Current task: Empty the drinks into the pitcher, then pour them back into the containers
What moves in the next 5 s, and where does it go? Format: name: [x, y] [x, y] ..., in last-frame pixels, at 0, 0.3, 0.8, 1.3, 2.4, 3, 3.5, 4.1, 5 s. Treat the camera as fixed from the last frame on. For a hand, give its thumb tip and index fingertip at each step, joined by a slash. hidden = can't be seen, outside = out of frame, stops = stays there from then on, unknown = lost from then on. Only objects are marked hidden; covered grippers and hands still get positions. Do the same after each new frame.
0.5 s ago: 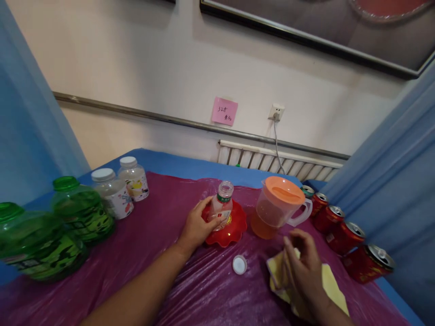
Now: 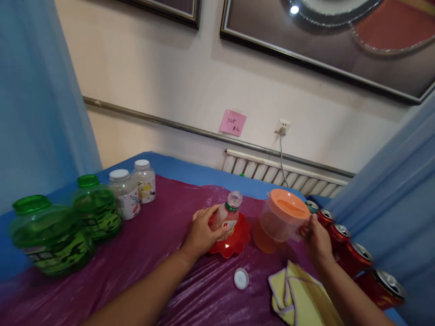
plastic pitcher with orange lid: [281, 221] [277, 219] [284, 197] [277, 192] [276, 192] [278, 193] stops
right hand: [312, 214]/[306, 227] [304, 199]/[307, 214] [301, 165]/[310, 179] [287, 156]/[302, 172] [278, 157]/[302, 169] [279, 156]/[303, 168] stops

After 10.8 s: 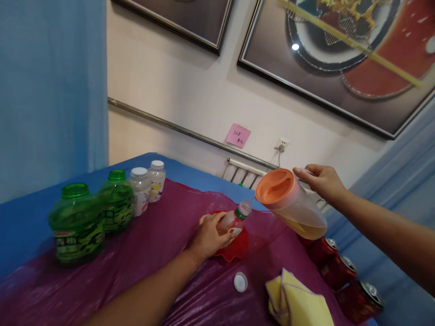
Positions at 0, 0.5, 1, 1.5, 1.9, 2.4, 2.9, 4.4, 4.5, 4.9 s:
plastic pitcher with orange lid: [290, 203] [290, 203] [290, 203] [291, 203] [291, 203] [291, 205] [290, 205] [281, 216] [279, 219] [284, 228]
right hand: [293, 169]/[311, 182] [293, 169]/[311, 182] [293, 169]/[311, 182] [293, 169]/[312, 182] [293, 169]/[311, 182] [293, 171]/[310, 183] [292, 171]/[309, 183] [302, 192]/[307, 208] [302, 199]/[306, 214] [308, 215]/[309, 229]

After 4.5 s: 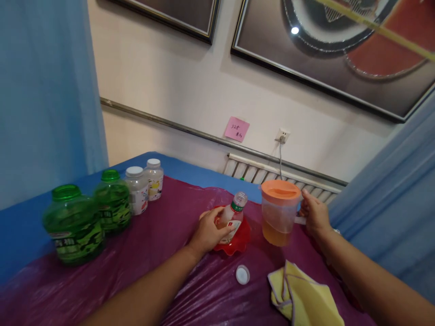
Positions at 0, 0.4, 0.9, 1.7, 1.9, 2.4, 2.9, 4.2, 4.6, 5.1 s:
white bottle cap: [242, 274] [242, 274] [242, 274] [248, 245] [259, 188] [242, 191] stops
plastic pitcher with orange lid: [279, 212] [283, 221] [287, 221] [294, 220] stops
right hand: [303, 191]/[308, 206] [309, 207]/[311, 221] unknown

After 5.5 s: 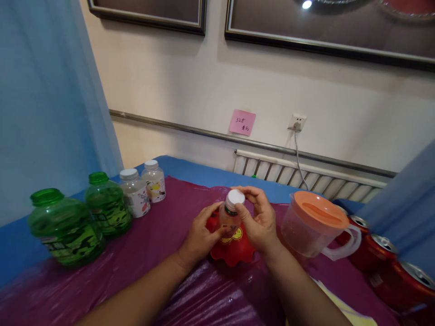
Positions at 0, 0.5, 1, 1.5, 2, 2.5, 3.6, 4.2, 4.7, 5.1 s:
clear bottle with green neck band: [230, 218] [229, 219] [227, 214] [231, 207] [324, 175] [343, 185] [331, 199] stops
white bottle cap: [236, 197] [235, 197] [229, 191] [233, 179] [375, 121] [362, 162] [336, 189] stops
small clear bottle with yellow fruit label: [154, 183] [154, 183] [154, 183] [154, 183] [154, 183] [154, 183] [154, 183] [154, 183] [157, 188] [219, 180]
small white bottle cap: [151, 164] [151, 164] [151, 164] [151, 164] [151, 164] [151, 164] [151, 164] [151, 164] [165, 171] [246, 180]
left hand: [231, 227]/[223, 204] [231, 226]/[222, 203] [227, 223]/[219, 201] [214, 209]/[211, 192] [220, 206]/[217, 196] [223, 209]/[219, 200] [224, 224]/[226, 217] [224, 233]/[230, 228] [223, 233]/[230, 230] [211, 214]/[210, 197]
right hand: [237, 205]/[240, 192] [233, 207]/[241, 185] [222, 217]/[225, 197] [224, 201]/[233, 190] [336, 156]/[328, 156] [335, 174]/[349, 177] [338, 195]/[344, 200] [165, 185]/[161, 170] [158, 175]/[161, 165] [236, 180]/[242, 172]

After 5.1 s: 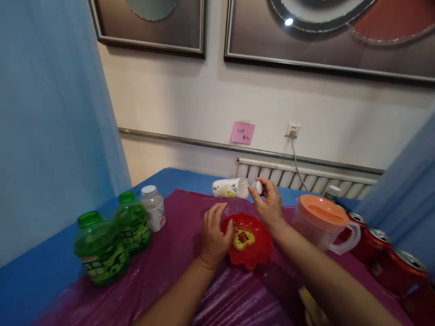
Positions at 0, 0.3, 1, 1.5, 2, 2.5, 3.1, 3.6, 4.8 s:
plastic pitcher with orange lid: [318, 225] [318, 225] [318, 225] [318, 225] [318, 225] [318, 225] [318, 225] [318, 225] [310, 209]
small clear bottle with yellow fruit label: [233, 188] [242, 208] [238, 212] [239, 213] [237, 211] [239, 212] [235, 207] [244, 216] [249, 221]
small white bottle cap: [258, 187] [268, 207] [262, 209] [264, 209] [263, 208] [264, 209] [259, 230] [266, 291] [265, 293]
left hand: [229, 220]/[227, 205] [231, 220]/[232, 200] [232, 221]/[230, 204] [236, 222]/[232, 205] [233, 220]/[229, 203] [234, 221]/[231, 203] [245, 226]/[234, 210] [248, 233]/[238, 214] [247, 241]/[242, 217]
right hand: [250, 188]/[254, 180] [263, 209]/[265, 199] [261, 212]/[261, 203] [264, 215]/[262, 206] [262, 213]/[264, 199] [261, 215]/[261, 203] [258, 236]/[258, 224] [268, 311]/[269, 294] [329, 176]/[340, 192]

